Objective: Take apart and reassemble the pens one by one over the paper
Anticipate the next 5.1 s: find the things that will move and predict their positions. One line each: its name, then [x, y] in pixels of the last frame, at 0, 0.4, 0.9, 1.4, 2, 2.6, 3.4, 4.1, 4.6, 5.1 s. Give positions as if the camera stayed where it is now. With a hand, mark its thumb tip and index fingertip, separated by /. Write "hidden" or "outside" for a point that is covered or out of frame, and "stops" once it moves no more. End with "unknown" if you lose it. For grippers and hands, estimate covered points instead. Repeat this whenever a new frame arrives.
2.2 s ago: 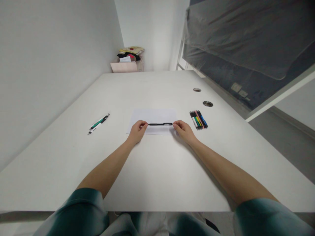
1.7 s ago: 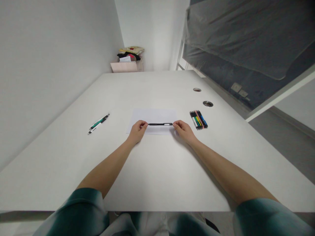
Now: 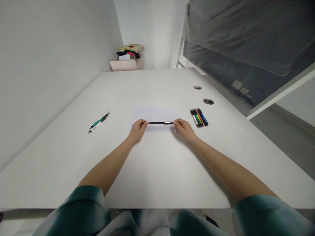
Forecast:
black pen: [161, 123] [161, 122] [161, 123] [160, 123] [161, 122] [161, 123] [162, 124] [161, 130] [163, 128] [164, 129]
left hand: [147, 123]/[147, 125] [147, 122]/[147, 126] [147, 122]/[147, 126] [147, 121]/[146, 127] [147, 121]/[146, 127] [147, 121]/[146, 128] [149, 126]/[150, 125] [152, 125]/[149, 131] [153, 129]/[155, 128] [154, 130]/[154, 128]
right hand: [173, 122]/[174, 126] [174, 122]/[174, 126] [174, 121]/[175, 127] [173, 121]/[174, 127] [174, 121]/[174, 127] [173, 121]/[174, 127] [171, 126]/[170, 123] [166, 132]/[169, 136] [168, 130]/[164, 131] [168, 132]/[166, 130]

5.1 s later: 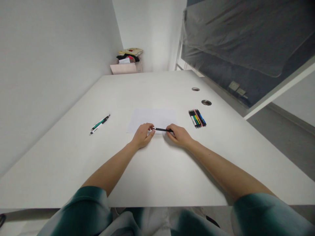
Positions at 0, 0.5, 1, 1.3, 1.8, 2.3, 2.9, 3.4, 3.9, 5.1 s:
black pen: [164, 130] [164, 130] [164, 130] [164, 130] [164, 130] [163, 128] [164, 128] [168, 127] [172, 122] [170, 125]
thin pen ink refill: hidden hidden hidden hidden hidden hidden hidden [155, 127] [156, 124] [167, 128]
left hand: [153, 131]/[154, 129] [153, 129]/[154, 129] [153, 131]/[154, 130] [154, 131]/[155, 130] [154, 130]/[155, 130] [153, 130]/[154, 129] [153, 130]/[157, 127] [151, 128]/[153, 128] [148, 126]/[149, 127] [153, 129]/[153, 130]
right hand: [168, 133]/[166, 131] [167, 132]/[164, 130] [167, 132]/[164, 131] [167, 132]/[164, 130] [167, 132]/[164, 130] [167, 131]/[164, 128] [167, 131]/[164, 129] [171, 129]/[168, 128] [176, 126]/[172, 123] [168, 129]/[168, 128]

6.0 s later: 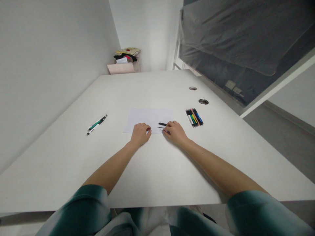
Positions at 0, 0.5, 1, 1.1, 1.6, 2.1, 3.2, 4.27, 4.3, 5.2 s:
left hand: [150, 130]/[150, 131] [148, 131]/[145, 124] [148, 131]/[145, 125] [148, 131]/[145, 125] [150, 132]/[147, 123] [158, 135]/[162, 127] [155, 130]/[156, 131] [156, 131]/[157, 126] [155, 131]/[156, 125] [157, 132]/[159, 131]
right hand: [163, 131]/[163, 132] [168, 130]/[169, 122] [169, 130]/[169, 123] [169, 130]/[169, 123] [168, 130]/[168, 123] [168, 129]/[163, 127] [167, 129]/[165, 131] stops

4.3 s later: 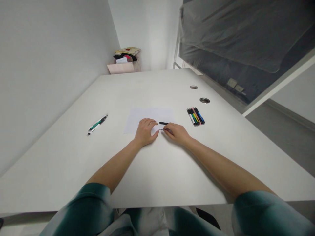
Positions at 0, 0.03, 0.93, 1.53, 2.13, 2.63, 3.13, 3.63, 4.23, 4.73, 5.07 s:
thin pen ink refill: [163, 129] [164, 129] [162, 130] [163, 129] [162, 129] [161, 129] [157, 126] [150, 122] [154, 126] hidden hidden
left hand: [157, 131]/[158, 126] [156, 131]/[156, 125] [158, 132]/[159, 131] [158, 131]/[161, 131] [160, 131]/[163, 130] [160, 130]/[161, 131] [151, 127]/[153, 127] [145, 124]/[147, 124] [153, 127]/[155, 126] stops
right hand: [165, 131]/[163, 131] [165, 131]/[163, 130] [165, 131]/[164, 131] [167, 132]/[163, 132] [167, 131]/[164, 133] [166, 132]/[163, 133] [171, 126]/[169, 124] [174, 124]/[172, 123] [168, 128]/[165, 126] stops

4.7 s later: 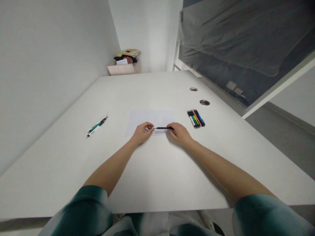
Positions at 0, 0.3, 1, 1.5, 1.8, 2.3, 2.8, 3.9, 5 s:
right hand: [169, 130]/[166, 128] [168, 131]/[165, 129] [167, 130]/[164, 129] [166, 131]/[164, 130] [167, 132]/[166, 130] [167, 131]/[165, 130] [168, 131]/[166, 130] [167, 131]/[166, 130] [179, 120]/[172, 123]

